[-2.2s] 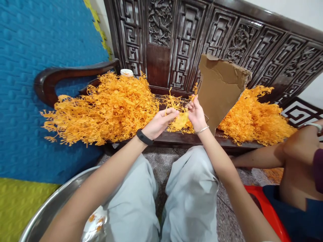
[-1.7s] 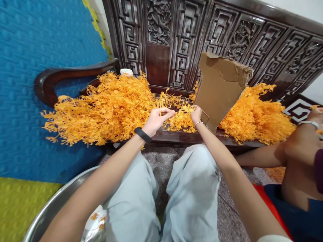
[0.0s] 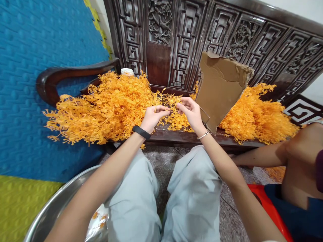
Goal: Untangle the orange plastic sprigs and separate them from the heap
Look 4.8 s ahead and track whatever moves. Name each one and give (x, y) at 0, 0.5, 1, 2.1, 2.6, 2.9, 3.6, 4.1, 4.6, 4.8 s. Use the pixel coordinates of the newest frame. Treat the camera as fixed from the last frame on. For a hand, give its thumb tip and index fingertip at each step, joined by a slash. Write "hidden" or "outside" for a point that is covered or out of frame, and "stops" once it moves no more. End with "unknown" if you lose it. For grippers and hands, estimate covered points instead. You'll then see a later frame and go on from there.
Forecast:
left hand: (173, 112)/(170, 110) (177, 111)/(173, 114) (176, 110)/(171, 113) (171, 109)/(168, 112) (174, 111)/(173, 116) (173, 110)/(172, 113) (170, 112)/(165, 118) (168, 111)/(163, 117) (168, 108)/(162, 114) (169, 108)/(163, 115)
right hand: (176, 104)/(179, 102) (178, 104)/(185, 107) (181, 105)/(180, 103) (178, 106)/(176, 103) (178, 105)/(180, 106) (185, 100)/(186, 100) (186, 111)/(184, 109) (185, 113)/(183, 112) (179, 100)/(174, 103) (171, 108)/(169, 104)

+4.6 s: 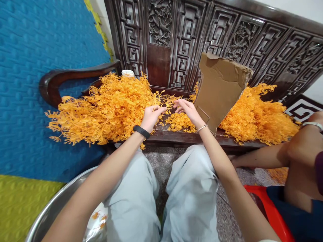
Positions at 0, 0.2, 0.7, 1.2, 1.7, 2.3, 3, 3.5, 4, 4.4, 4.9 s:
right hand: (178, 100)/(174, 104) (170, 109)/(168, 105) (171, 103)/(176, 103) (172, 106)/(173, 107) (172, 106)/(177, 107) (169, 104)/(173, 105) (182, 104)/(182, 103) (185, 113)/(184, 111) unknown

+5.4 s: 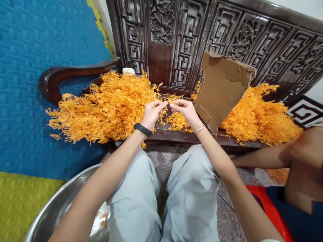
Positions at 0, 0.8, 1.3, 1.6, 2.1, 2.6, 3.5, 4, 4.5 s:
thin orange plastic sprig: (164, 105) (165, 111) (164, 110) (165, 108) (172, 123) (170, 113) (164, 108) (162, 107) (165, 104)
left hand: (168, 102)/(164, 110) (167, 108)/(165, 111) (165, 106)/(161, 110) (165, 105)/(161, 108) (186, 122)/(178, 127) (176, 114)/(171, 119) (168, 108)/(164, 113) (167, 105)/(164, 110) (168, 104)/(167, 103)
right hand: (170, 106)/(170, 105) (171, 105)/(173, 106) (168, 101)/(169, 101) (167, 99)/(167, 99) (185, 98)/(184, 97) (186, 110)/(184, 109) (167, 108)/(166, 106) (170, 107)/(171, 100) (169, 108)/(166, 104)

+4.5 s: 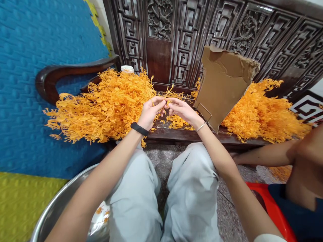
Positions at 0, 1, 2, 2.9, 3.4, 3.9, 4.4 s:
thin orange plastic sprig: (165, 102) (165, 103) (167, 105) (177, 114) (174, 112) (176, 107) (189, 100)
left hand: (167, 102)/(166, 101) (165, 99)/(165, 101) (165, 94)/(165, 107) (181, 128)/(181, 130) (173, 126)/(175, 127) (178, 121)/(179, 119) (175, 112)/(172, 100)
right hand: (168, 106)/(165, 102) (171, 102)/(170, 103) (168, 103)/(168, 103) (190, 112)/(188, 109) (183, 97)/(178, 103) (182, 102)/(181, 103) (196, 91)/(191, 95)

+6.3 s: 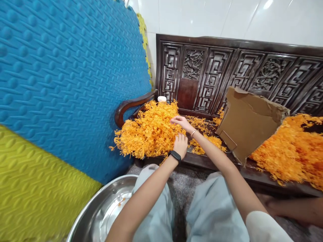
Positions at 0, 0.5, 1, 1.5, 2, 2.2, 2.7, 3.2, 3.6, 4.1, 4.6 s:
leafy orange plastic sprig: hidden (170, 115) (171, 68) (188, 35) (217, 121) (218, 138) (199, 154) (195, 147) (199, 144) (210, 158) (202, 152)
left hand: (185, 144)/(187, 138) (174, 136)/(168, 125) (177, 138)/(171, 126) (178, 139)/(171, 127) (184, 129)/(184, 125) (190, 132)/(194, 131) (203, 147)/(201, 142) (197, 138)/(189, 140) (195, 138)/(189, 135) (200, 143)/(202, 136) (197, 137)/(193, 134)
right hand: (170, 121)/(171, 121) (171, 115)/(169, 115) (182, 71)/(178, 70) (215, 18)/(213, 8) (228, 102)/(222, 101) (215, 124)/(209, 125) (204, 139)/(204, 135) (204, 142)/(204, 135) (212, 132)/(215, 122) (205, 136)/(206, 134) (208, 145)/(206, 130)

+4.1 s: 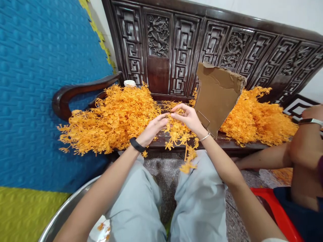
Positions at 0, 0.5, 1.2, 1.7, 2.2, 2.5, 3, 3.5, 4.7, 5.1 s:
leafy orange plastic sprig: (180, 136) (172, 132) (166, 132) (170, 135) (169, 130) (163, 138) (178, 144) (174, 135) (166, 134) (172, 136)
left hand: (168, 123)/(171, 116) (165, 117)/(161, 115) (163, 114)/(165, 118) (147, 106)/(155, 118) (146, 105)/(151, 125) (160, 112)/(160, 122) (184, 129)/(179, 134) (175, 119)/(177, 126) (171, 119)/(170, 120) (173, 123)/(170, 123)
right hand: (171, 115)/(173, 112) (176, 123)/(173, 109) (168, 139)/(164, 125) (184, 111)/(184, 113) (187, 112)/(184, 115) (180, 119)/(181, 120) (178, 132)/(175, 126) (175, 121)/(175, 121) (173, 116)/(174, 114) (170, 119)/(172, 117)

